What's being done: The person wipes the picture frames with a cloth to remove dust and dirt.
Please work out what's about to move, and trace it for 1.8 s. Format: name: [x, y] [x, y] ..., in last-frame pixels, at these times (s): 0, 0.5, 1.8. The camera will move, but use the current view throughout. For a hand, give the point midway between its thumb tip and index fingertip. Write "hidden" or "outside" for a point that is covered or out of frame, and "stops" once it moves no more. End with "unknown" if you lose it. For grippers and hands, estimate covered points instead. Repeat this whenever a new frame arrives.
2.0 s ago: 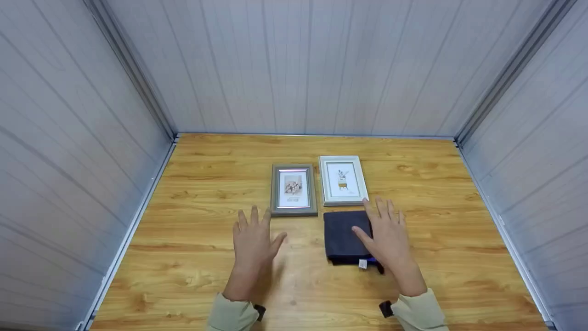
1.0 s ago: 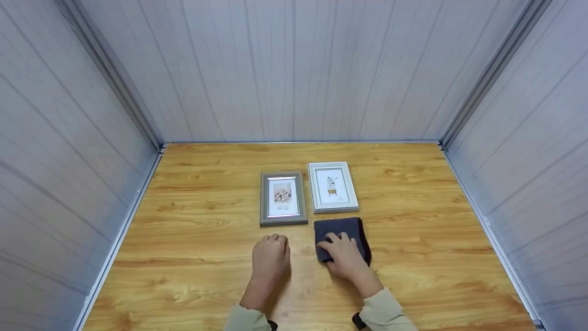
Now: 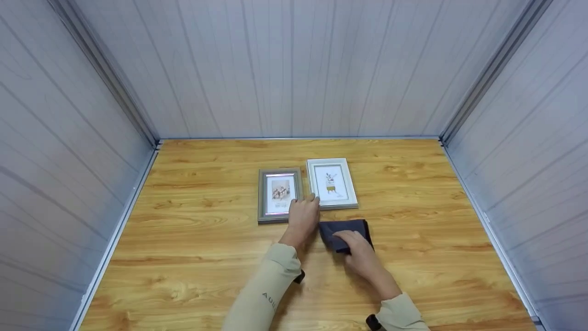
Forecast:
dark navy folded cloth: [345, 234] [361, 215] [335, 189]
left hand: [314, 203] [311, 207] [309, 214]
right hand: [338, 241] [362, 218] [315, 196]

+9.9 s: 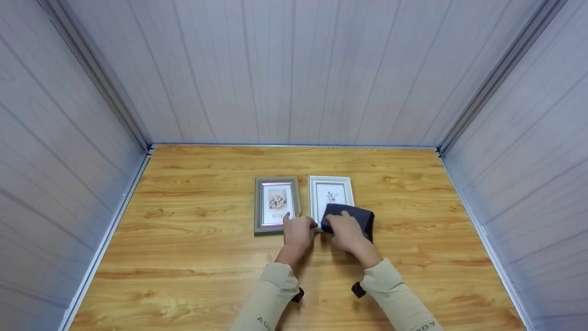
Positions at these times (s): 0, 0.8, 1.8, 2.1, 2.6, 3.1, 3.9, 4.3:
dark navy folded cloth: [349, 220] [340, 222] [364, 225] [343, 224] [363, 225] [360, 190] [364, 207] hidden
right hand: [328, 226] [320, 227] [336, 224] [323, 227] [339, 221] [339, 190] [341, 206] unknown

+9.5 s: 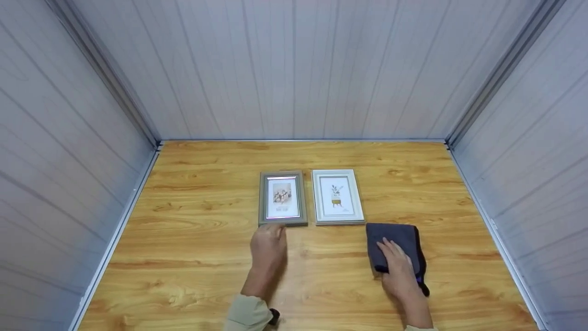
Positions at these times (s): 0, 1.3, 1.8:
left hand: [282, 226] [259, 217] unknown

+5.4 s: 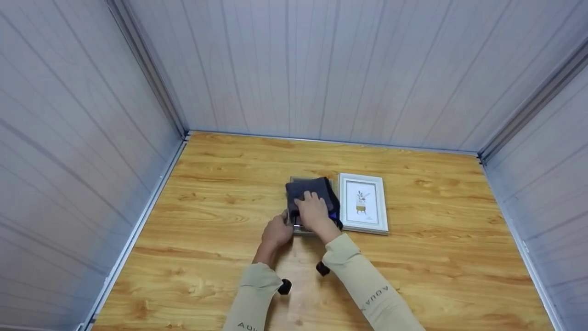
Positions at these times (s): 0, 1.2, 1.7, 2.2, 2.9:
dark navy folded cloth: [312, 198] [327, 189] [317, 185] [323, 186] hidden
right hand: [296, 209] [304, 190] [298, 186] [302, 190] unknown

